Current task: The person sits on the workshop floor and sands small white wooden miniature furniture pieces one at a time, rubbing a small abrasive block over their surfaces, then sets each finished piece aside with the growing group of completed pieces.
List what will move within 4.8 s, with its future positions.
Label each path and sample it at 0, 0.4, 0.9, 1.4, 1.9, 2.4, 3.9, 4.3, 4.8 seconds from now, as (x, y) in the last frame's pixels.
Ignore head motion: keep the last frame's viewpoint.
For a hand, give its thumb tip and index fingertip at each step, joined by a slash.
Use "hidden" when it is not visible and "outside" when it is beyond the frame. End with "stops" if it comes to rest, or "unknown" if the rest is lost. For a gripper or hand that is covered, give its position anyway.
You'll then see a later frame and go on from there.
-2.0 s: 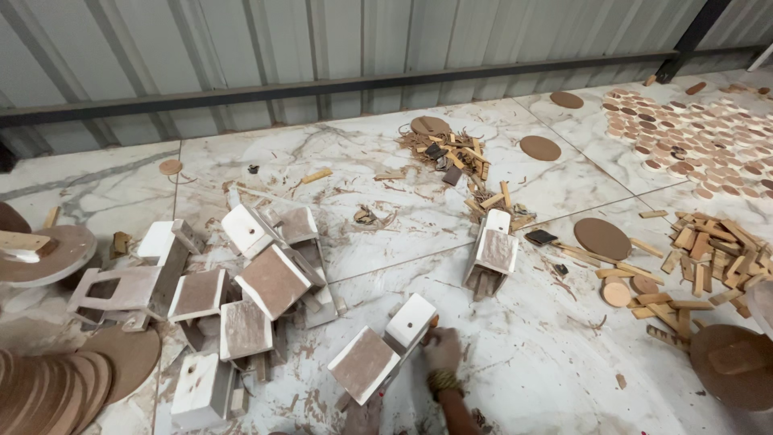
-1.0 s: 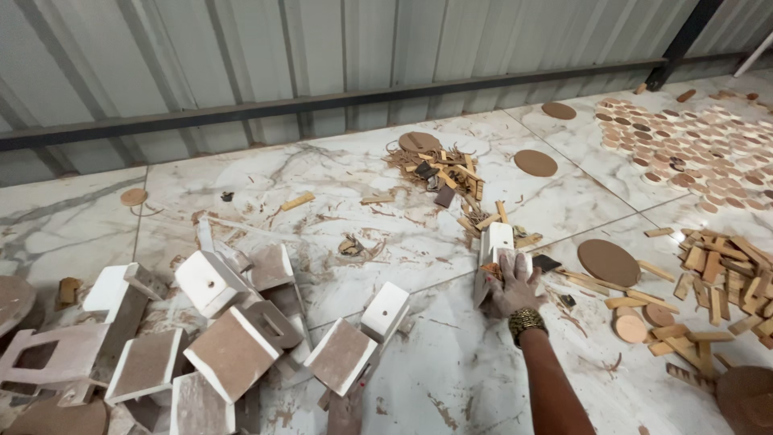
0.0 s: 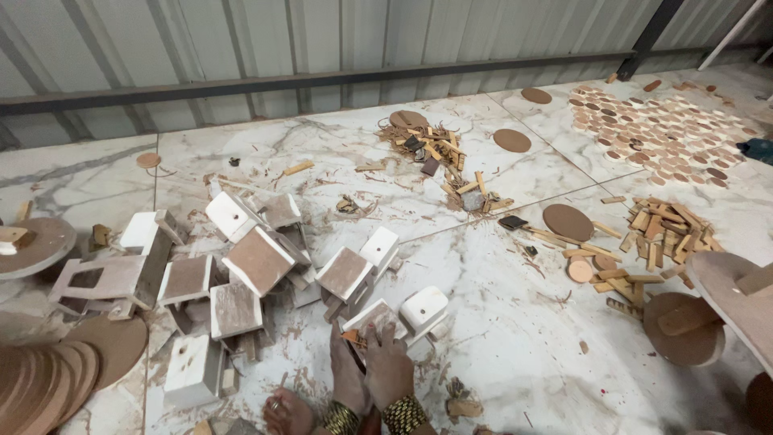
white and brown wooden toy engine: (396, 324) (395, 321) (397, 307) (397, 302) (396, 305) (391, 323) (391, 333) (392, 356) (393, 360)
orange-brown sandpaper piece: (354, 337) (368, 320) (365, 305) (366, 301) (367, 302) (372, 297) (401, 324) (394, 341) hidden
left hand: (364, 359)/(332, 321) (380, 354)/(343, 308) (363, 337)/(348, 300) (365, 336)/(344, 295) (362, 323)/(349, 296) (388, 355)/(343, 319) (342, 319)/(342, 330) (343, 342)/(343, 346) (331, 359)/(339, 366)
right hand: (373, 355)/(377, 325) (380, 342)/(376, 324) (359, 343)/(376, 308) (368, 331)/(378, 302) (363, 327)/(376, 301) (386, 307)/(379, 299) (412, 328)/(407, 323) (402, 342)/(401, 342) (387, 359)/(378, 356)

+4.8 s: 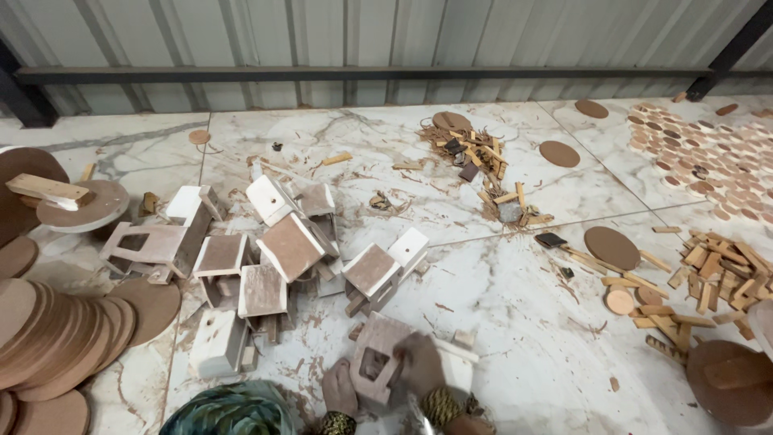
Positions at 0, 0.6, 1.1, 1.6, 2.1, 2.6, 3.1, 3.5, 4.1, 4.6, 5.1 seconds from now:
white and brown wooden toy engine: (408, 364) (417, 364) (416, 368) (417, 367) (417, 355) (402, 351) (410, 348) (409, 347) (406, 361) (398, 352) (408, 362)
orange-brown sandpaper piece: hidden hidden hidden hidden (470, 341) (460, 341) (421, 329) (426, 333) (475, 340) (430, 331) hidden
left hand: (346, 352)/(354, 360) (354, 347)/(362, 356) (357, 344)/(366, 354) (357, 336)/(365, 347) (372, 328)/(380, 339) (370, 350)/(368, 358) (403, 384)/(382, 321) (404, 380)/(381, 317) (392, 376)/(371, 324) (393, 376)/(361, 320) (402, 392)/(382, 331)
right hand: (402, 360)/(393, 356) (380, 338)/(379, 333) (380, 344)/(376, 332) (389, 348)/(389, 342) (481, 351)/(480, 340) (473, 342)/(472, 332) (422, 349)/(422, 331) (416, 349)/(425, 331) (478, 335)/(477, 332) (435, 345)/(433, 337) (415, 348)/(417, 340)

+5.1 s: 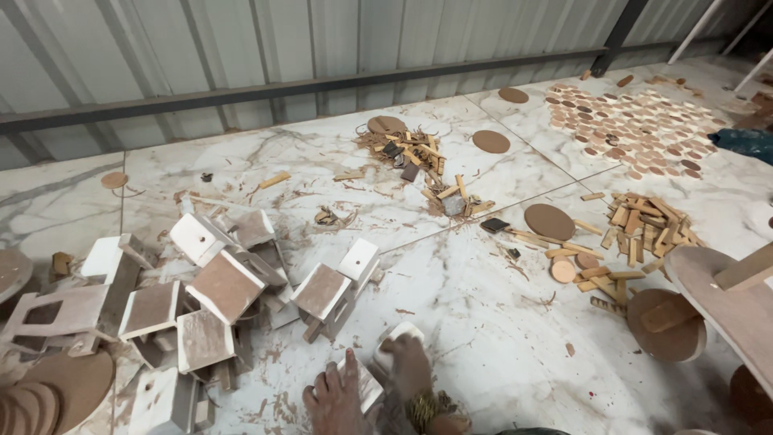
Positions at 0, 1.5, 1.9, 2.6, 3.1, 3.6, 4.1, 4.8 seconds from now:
white and brown wooden toy engine: (379, 375) (362, 355) (364, 357) (368, 366) (365, 371) (370, 368) (373, 357) (378, 348)
orange-brown sandpaper piece: hidden (406, 324) (406, 338) (406, 363) (384, 331) (407, 342) (378, 341) (379, 344)
left hand: (378, 406)/(348, 348) (357, 380)/(316, 336) (358, 380)/(318, 334) (365, 393)/(336, 337) (367, 397)/(330, 340) (373, 390)/(329, 335) (376, 382)/(333, 322) (373, 376)/(342, 329)
right hand: (385, 358)/(385, 349) (407, 326)/(407, 327) (409, 318)/(409, 319) (417, 361)/(412, 357) (394, 331)/(391, 318) (409, 349)/(408, 333) (380, 343)/(376, 345) (389, 342)/(384, 344)

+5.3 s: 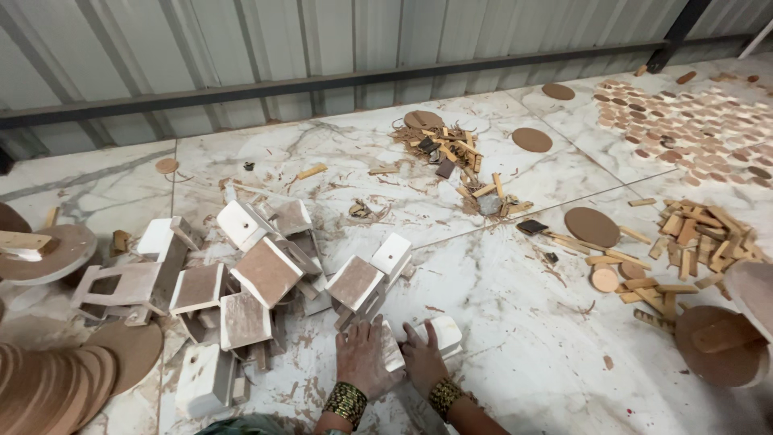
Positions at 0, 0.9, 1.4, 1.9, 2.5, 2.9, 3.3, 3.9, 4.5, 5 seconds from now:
white and brown wooden toy engine: (409, 346) (396, 343) (392, 340) (391, 338) (389, 336) (395, 342) (398, 351) (412, 329) (410, 326) (425, 340)
orange-brown sandpaper piece: (417, 333) (434, 323) (445, 313) (422, 335) (423, 329) (447, 312) (422, 312) (409, 331) (403, 322) (424, 316)
left hand: (399, 377)/(376, 318) (402, 369)/(352, 334) (401, 365)/(350, 329) (400, 361)/(349, 330) (398, 361)/(348, 324) (392, 368)/(356, 323) (396, 378)/(363, 328) (412, 356)/(377, 309) (384, 327)/(375, 309) (403, 320)/(392, 307)
right hand: (410, 364)/(403, 348) (431, 330)/(431, 328) (436, 320)/(440, 319) (415, 342)/(412, 338) (421, 346)/(419, 339) (453, 326)/(450, 321) (421, 328)/(421, 314) (432, 336)/(425, 325) (414, 331)/(411, 329) (427, 325)/(427, 328)

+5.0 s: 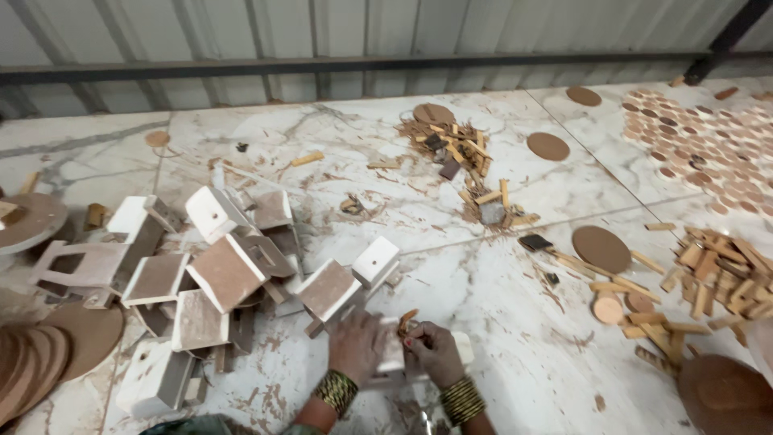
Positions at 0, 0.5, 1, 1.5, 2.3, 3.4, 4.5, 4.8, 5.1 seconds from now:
white and brown wooden toy engine: (405, 353) (403, 348) (394, 380) (400, 382) (393, 386) (406, 386) (397, 368) (407, 382) (419, 388)
orange-brown sandpaper piece: (407, 326) (451, 322) (446, 343) (444, 338) (394, 342) (428, 317) (391, 353) (431, 336) (427, 313)
left hand: (383, 329)/(374, 314) (383, 340)/(342, 312) (369, 387)/(337, 356) (354, 361)/(352, 360) (391, 365)/(385, 366) (391, 366)/(391, 354) (379, 328)/(376, 328) (395, 355)/(387, 355) (412, 383)/(402, 379)
right hand: (409, 337)/(409, 339) (453, 333)/(454, 322) (459, 352)/(452, 351) (463, 345)/(459, 339) (411, 344)/(400, 339) (431, 327)/(426, 323) (405, 371)/(401, 367) (441, 342)/(438, 332) (445, 326)/(442, 319)

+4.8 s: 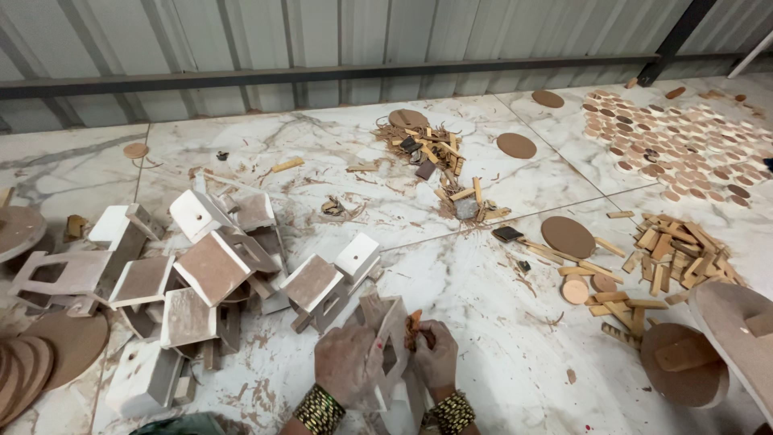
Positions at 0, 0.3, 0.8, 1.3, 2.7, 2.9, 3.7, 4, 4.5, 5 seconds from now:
white and brown wooden toy engine: (330, 277) (330, 277) (330, 277) (330, 277) (330, 346) (336, 368) (377, 354) (352, 364) (345, 361) (337, 355)
white and brown wooden toy engine: (389, 360) (400, 364) (407, 363) (398, 337) (456, 294) stops
orange-brown sandpaper piece: (413, 326) (408, 302) (427, 324) (496, 314) (488, 321) (482, 324) (324, 360) (403, 329) (398, 327) (368, 324)
left hand: (379, 342)/(371, 344) (396, 367)/(387, 364) (401, 383)/(388, 380) (366, 316)/(361, 308) (310, 385)/(286, 323) (314, 409)/(301, 336) (339, 376)/(326, 337) (333, 404)/(305, 340) (348, 386)/(318, 330) (347, 377)/(306, 330)
right hand: (423, 330)/(420, 322) (426, 313)/(422, 307) (437, 316)/(433, 308) (503, 322)/(507, 315) (496, 325)/(498, 317) (489, 328)/(491, 319) (323, 379)/(322, 364) (411, 332)/(413, 322) (398, 335)/(398, 324) (375, 328)/(371, 324)

